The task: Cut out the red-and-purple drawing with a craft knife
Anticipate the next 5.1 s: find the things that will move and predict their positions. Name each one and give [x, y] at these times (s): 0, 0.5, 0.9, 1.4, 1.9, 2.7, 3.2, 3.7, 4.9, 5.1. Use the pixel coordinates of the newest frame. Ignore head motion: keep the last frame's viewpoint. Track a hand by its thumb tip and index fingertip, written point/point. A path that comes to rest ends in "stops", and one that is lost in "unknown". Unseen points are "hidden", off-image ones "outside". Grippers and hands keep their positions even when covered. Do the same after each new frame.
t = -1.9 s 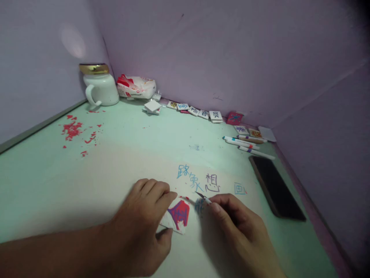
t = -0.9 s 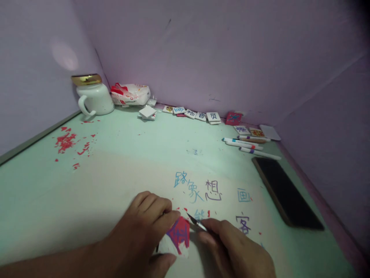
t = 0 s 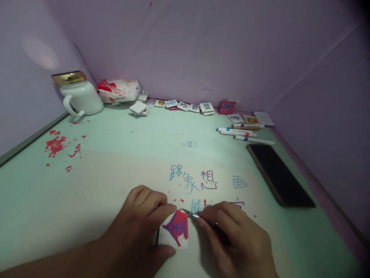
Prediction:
left hand: [160, 238]/[177, 219] [161, 237]/[178, 220] [160, 234]/[176, 216] [165, 238]/[174, 225] [163, 237]/[175, 225] [161, 238]/[175, 227] [163, 239]/[178, 223] [162, 236]/[175, 232] [164, 240]/[172, 232] [163, 241]/[172, 235]
right hand: [203, 220]/[199, 219] [201, 219]/[198, 221] [203, 223]/[201, 229] [204, 228]/[202, 234] [206, 224]/[202, 226] [206, 222]/[200, 223] [205, 221]/[206, 235] [206, 227]/[205, 237] [207, 222]/[202, 231] [208, 224]/[205, 235]

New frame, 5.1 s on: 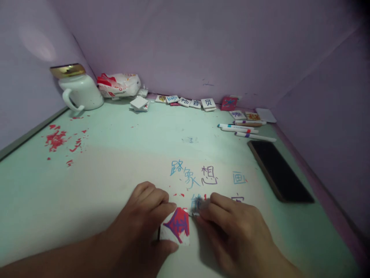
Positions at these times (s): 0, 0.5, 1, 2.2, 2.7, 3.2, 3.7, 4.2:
craft knife: [200, 215] [201, 218] [204, 219] hidden hidden [205, 228] [205, 213] [207, 214]
left hand: [164, 233]/[172, 227] [166, 234]/[174, 227] [168, 236]/[171, 232] [180, 241]/[167, 231] [177, 237]/[171, 230] [176, 237]/[173, 226] [169, 232]/[174, 222] [167, 228]/[176, 212]

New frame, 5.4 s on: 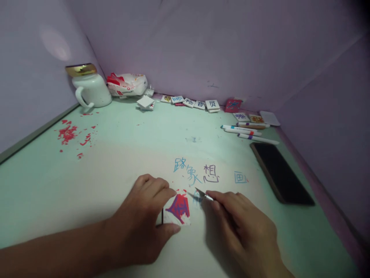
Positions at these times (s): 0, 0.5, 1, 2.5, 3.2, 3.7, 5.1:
craft knife: [213, 200] [214, 194] [202, 203] [200, 200] [216, 192] [207, 192] [198, 206]
left hand: [170, 220]/[175, 204] [177, 226]/[174, 206] [171, 223]/[174, 223] [169, 230]/[177, 227] [168, 215]/[175, 212] [169, 215]/[176, 210] [170, 225]/[182, 221]
right hand: [216, 204]/[207, 196] [219, 208]/[212, 203] [211, 214]/[203, 204] [207, 206]/[200, 199] [217, 202]/[210, 193] [219, 195]/[214, 191] [206, 213]/[199, 210]

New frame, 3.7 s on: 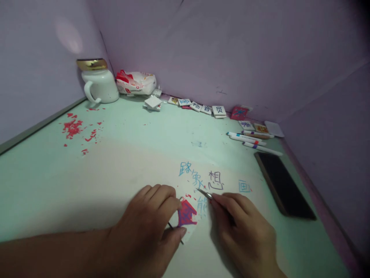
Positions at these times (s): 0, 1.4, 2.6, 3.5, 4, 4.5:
craft knife: [213, 199] [202, 213] [217, 202] [207, 210] [205, 210] [204, 209]
left hand: [175, 221]/[182, 217] [175, 231]/[188, 228] [175, 228]/[190, 221] [177, 230]/[188, 214] [176, 229]/[189, 215] [176, 229]/[187, 220]
right hand: [225, 204]/[220, 199] [212, 221]/[203, 217] [220, 206]/[215, 202] [215, 217]/[206, 212] [214, 218]/[205, 214] [213, 209]/[206, 221]

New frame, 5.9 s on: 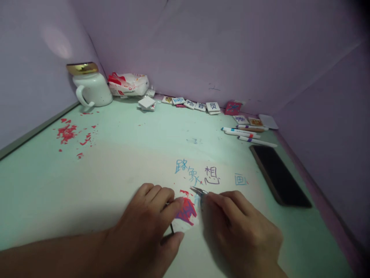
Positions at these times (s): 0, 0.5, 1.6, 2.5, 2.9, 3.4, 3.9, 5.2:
craft knife: [208, 194] [200, 202] [200, 203] [203, 202] [202, 202] [201, 203] [199, 202] [203, 201]
right hand: [214, 200]/[207, 200] [211, 208]/[202, 207] [210, 209]/[201, 207] [210, 209]/[204, 206] [209, 208]/[203, 208] [211, 208]/[203, 209] [209, 204]/[202, 208] [211, 205]/[204, 205]

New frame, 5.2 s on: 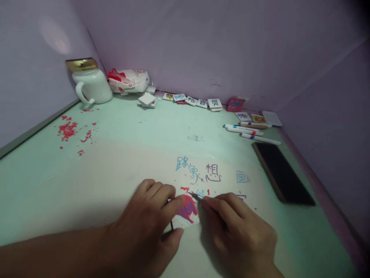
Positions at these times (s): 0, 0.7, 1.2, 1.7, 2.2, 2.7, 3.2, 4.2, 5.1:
craft knife: [203, 198] [210, 193] [202, 199] [203, 200] [212, 201] [209, 199] [206, 203] stops
left hand: [176, 222]/[185, 213] [176, 222]/[182, 215] [176, 223]/[182, 215] [177, 222]/[183, 213] [173, 223]/[185, 207] [171, 215]/[183, 198] [171, 216]/[183, 200] stops
right hand: [211, 202]/[205, 202] [215, 196]/[211, 201] [210, 204]/[203, 205] [209, 204]/[204, 204] [211, 202]/[209, 202] [216, 200]/[208, 199] [204, 202]/[201, 203] stops

